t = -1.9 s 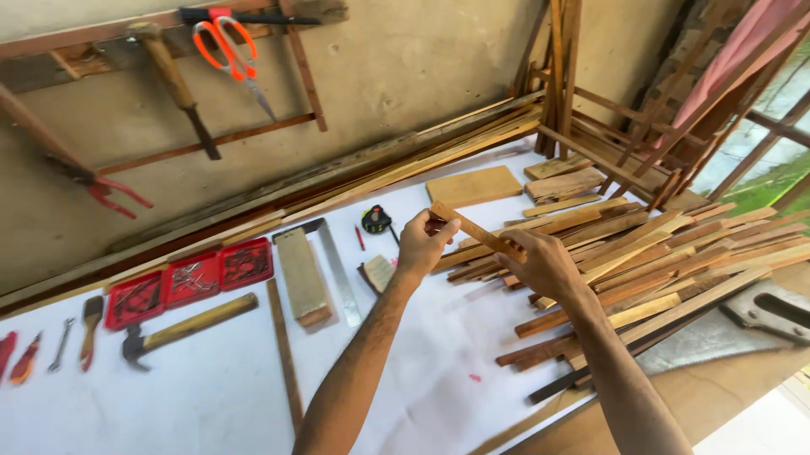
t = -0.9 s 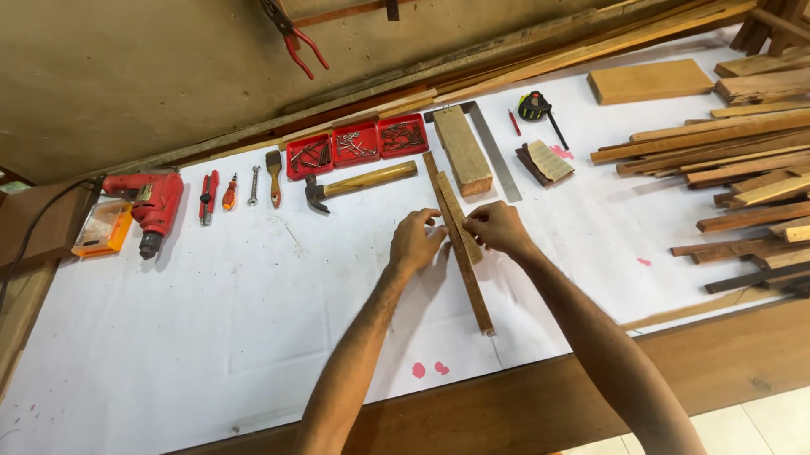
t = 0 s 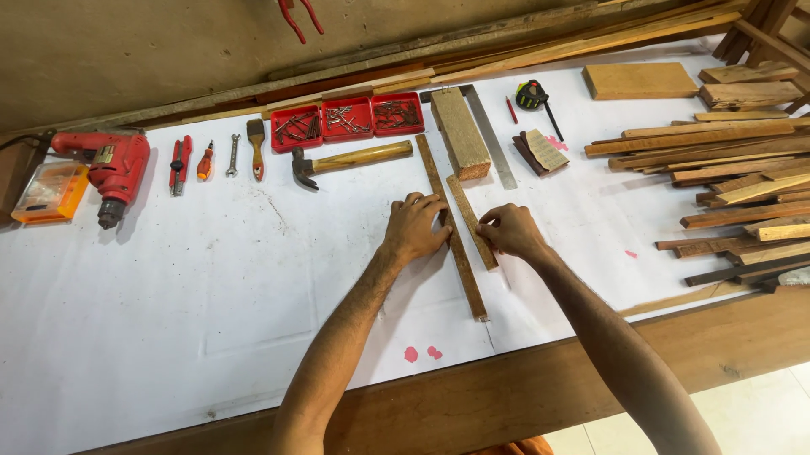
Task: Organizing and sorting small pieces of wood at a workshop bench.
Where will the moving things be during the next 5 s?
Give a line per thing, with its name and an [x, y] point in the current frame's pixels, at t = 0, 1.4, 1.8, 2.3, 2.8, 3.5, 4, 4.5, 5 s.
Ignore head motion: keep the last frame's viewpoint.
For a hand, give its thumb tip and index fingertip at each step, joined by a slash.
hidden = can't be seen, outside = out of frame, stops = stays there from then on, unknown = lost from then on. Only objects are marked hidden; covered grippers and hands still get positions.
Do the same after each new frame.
short brown wooden slat: [472, 222] [453, 196] stops
long pale wooden strip: hidden hidden hidden [729, 113] [684, 123] [730, 117] [727, 114] [724, 111] [722, 108]
left hand: [447, 232]/[443, 208] [691, 147]/[689, 135] [706, 134]/[700, 123] [708, 136]/[706, 124] [710, 108]/[704, 109] [716, 144]/[712, 139] [720, 141]/[699, 117] [704, 149]/[690, 116] [708, 120]/[701, 104]
right hand: [479, 228]/[483, 227] [708, 159]/[705, 162] [760, 129]/[764, 121] [765, 134]/[759, 122] [765, 141]/[765, 127] [807, 143]/[793, 135] [799, 153]/[765, 137] [807, 148]/[781, 139] [803, 145]/[783, 138]

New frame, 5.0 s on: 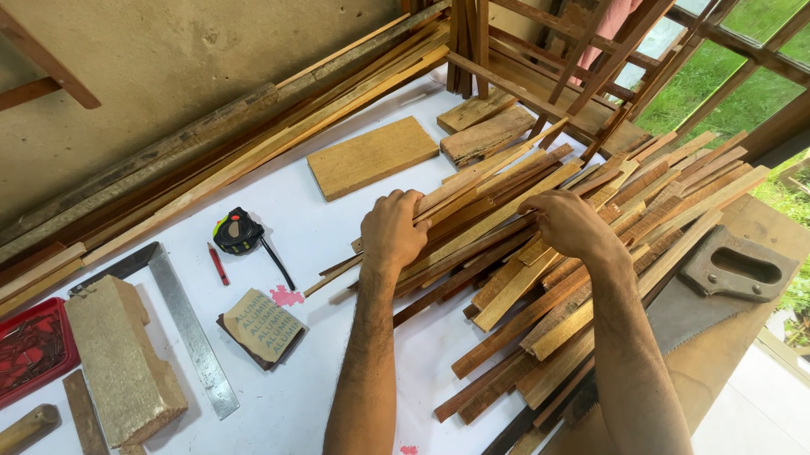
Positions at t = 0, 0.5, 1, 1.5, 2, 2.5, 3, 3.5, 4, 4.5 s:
short pinkish-brown wooden stick: [424, 207] [405, 207] [387, 186] stops
long orange-brown wooden strip: [424, 224] [414, 225] [412, 232] [403, 212] [397, 212] [400, 213] [425, 229] hidden hidden hidden
long pale wooden strip: [439, 205] [441, 213] [443, 220] [434, 195] [424, 199] hidden hidden hidden hidden hidden
left hand: [433, 224]/[418, 203] [420, 214]/[409, 193] [441, 246]/[420, 215] [421, 223]/[406, 201] [418, 216]/[405, 196] [417, 212]/[409, 197] [447, 223]/[447, 218] [420, 209]/[424, 200] [433, 217]/[432, 205] [446, 228]/[444, 218]
right hand: [540, 218]/[521, 210] [527, 215]/[511, 209] [511, 225]/[506, 212] [517, 219]/[510, 218] [516, 218]/[512, 217] [515, 216]/[510, 213] [521, 206]/[519, 200] [484, 234]/[479, 208] [489, 226]/[479, 205] [512, 196]/[521, 186]

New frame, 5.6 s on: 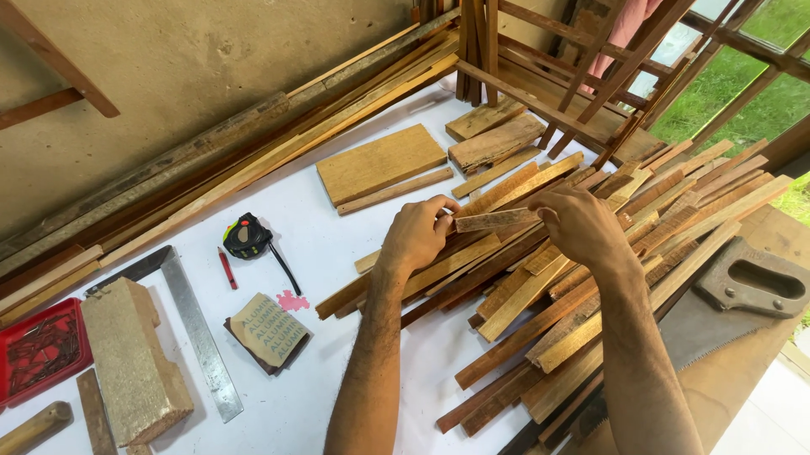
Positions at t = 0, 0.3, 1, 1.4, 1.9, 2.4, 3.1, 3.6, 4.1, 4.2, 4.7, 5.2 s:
short weathered wooden slat: [495, 221] [499, 221] [516, 242] [516, 249] [523, 245] [552, 238] [527, 223] [491, 267] [491, 267] hidden hidden hidden
long brown wooden batten: hidden hidden hidden hidden hidden hidden hidden hidden hidden hidden [512, 200] [505, 176]
left hand: [451, 218]/[457, 210] [457, 217]/[468, 211] [499, 269]/[494, 254] [503, 255]/[500, 247] [496, 279]/[497, 260] [523, 275]/[519, 262] [524, 258]/[511, 228] [498, 248]/[494, 203] [498, 249]/[485, 218] [508, 266]/[488, 243] [480, 250]/[474, 227] [463, 219]/[462, 211]
right hand: [539, 212]/[531, 208] [539, 225]/[527, 206] [550, 224]/[544, 223] [554, 228]/[542, 223] [566, 222]/[549, 196] [616, 246]/[588, 218] [589, 245]/[587, 216] [563, 211]/[574, 190] [538, 224]/[536, 197] [536, 226]/[533, 203] [524, 234]/[516, 202] [502, 220]/[500, 199]

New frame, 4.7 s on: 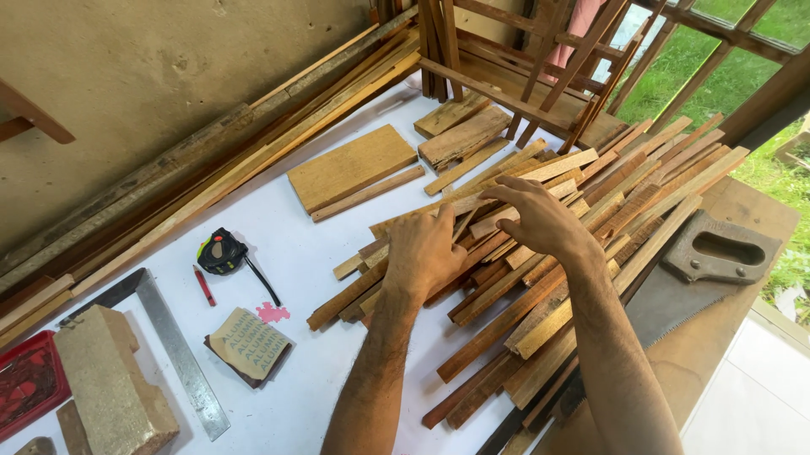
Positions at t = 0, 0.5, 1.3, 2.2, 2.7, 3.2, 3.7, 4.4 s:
short tan wooden slat: hidden [446, 212] outside outside outside outside outside outside
left hand: [451, 246]/[444, 223] [423, 218]/[422, 210] outside outside outside outside outside outside
right hand: [493, 226]/[484, 195] [468, 215]/[465, 194] outside outside outside outside outside outside

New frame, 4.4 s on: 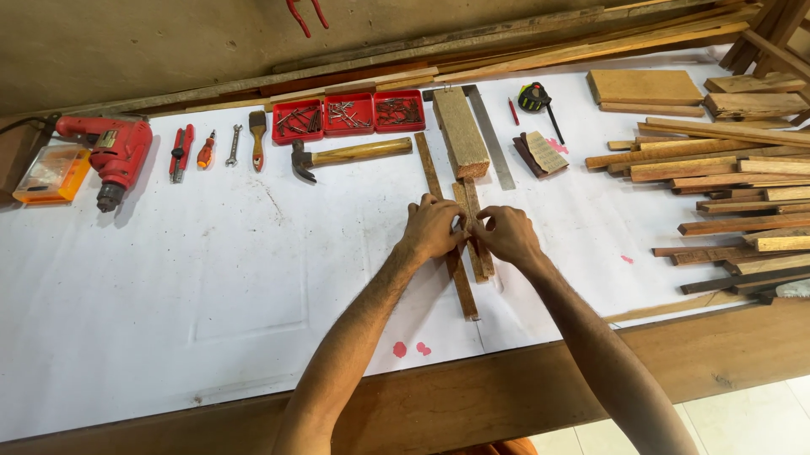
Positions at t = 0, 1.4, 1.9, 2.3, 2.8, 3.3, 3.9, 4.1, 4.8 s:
short brown wooden slat: [470, 233] [450, 211] stops
short tan wooden slat: [481, 229] [463, 212] stops
short pale wooden slat: hidden hidden hidden hidden hidden hidden [759, 131] [762, 136] [737, 161]
left hand: [465, 240]/[460, 220] [510, 227]/[506, 199] [651, 204]/[648, 181] [734, 181]/[728, 162] [735, 162]/[725, 132] [745, 142]/[735, 130] [742, 161]/[738, 142] [744, 160]/[745, 143] [689, 129]/[690, 128]
right hand: [471, 229]/[481, 218] [524, 226]/[525, 215] [669, 206]/[673, 198] [735, 187]/[731, 180] [768, 141]/[775, 132] [753, 148]/[748, 143] [767, 149]/[763, 148] [780, 145]/[782, 148] [760, 140]/[748, 154]

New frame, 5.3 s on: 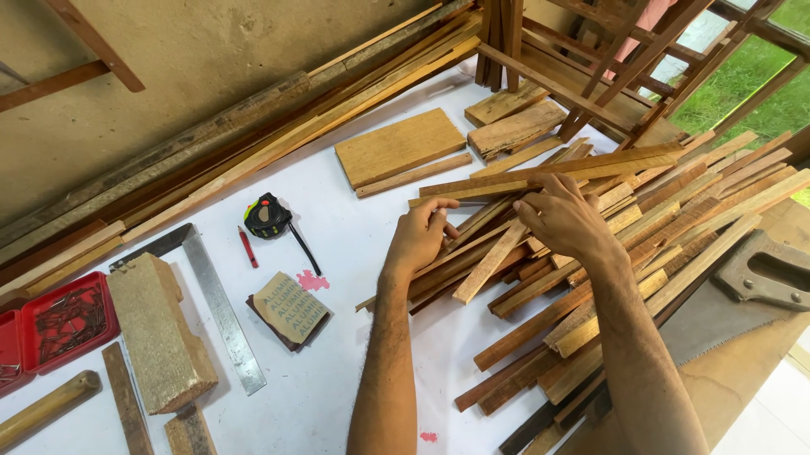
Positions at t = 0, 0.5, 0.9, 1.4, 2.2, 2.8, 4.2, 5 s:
long yellowish wooden batten: [542, 183] [557, 187] [561, 178] stops
short golden wooden slat: hidden [478, 217] [477, 212] [478, 238] [482, 240] [475, 238] [478, 220] [479, 213]
left hand: [445, 210]/[458, 208] [468, 249]/[448, 223] [455, 223]/[457, 215] [460, 205]/[474, 216] [481, 227]/[475, 227] [470, 228]/[473, 218] [470, 250]/[454, 215] [459, 239]/[444, 211]
right hand: [517, 206]/[522, 215] [522, 207]/[528, 211] [526, 213]/[527, 210] [522, 218]/[515, 206] [517, 218]/[512, 198] [521, 226]/[489, 200] [515, 215]/[520, 207] [516, 212]/[516, 191]

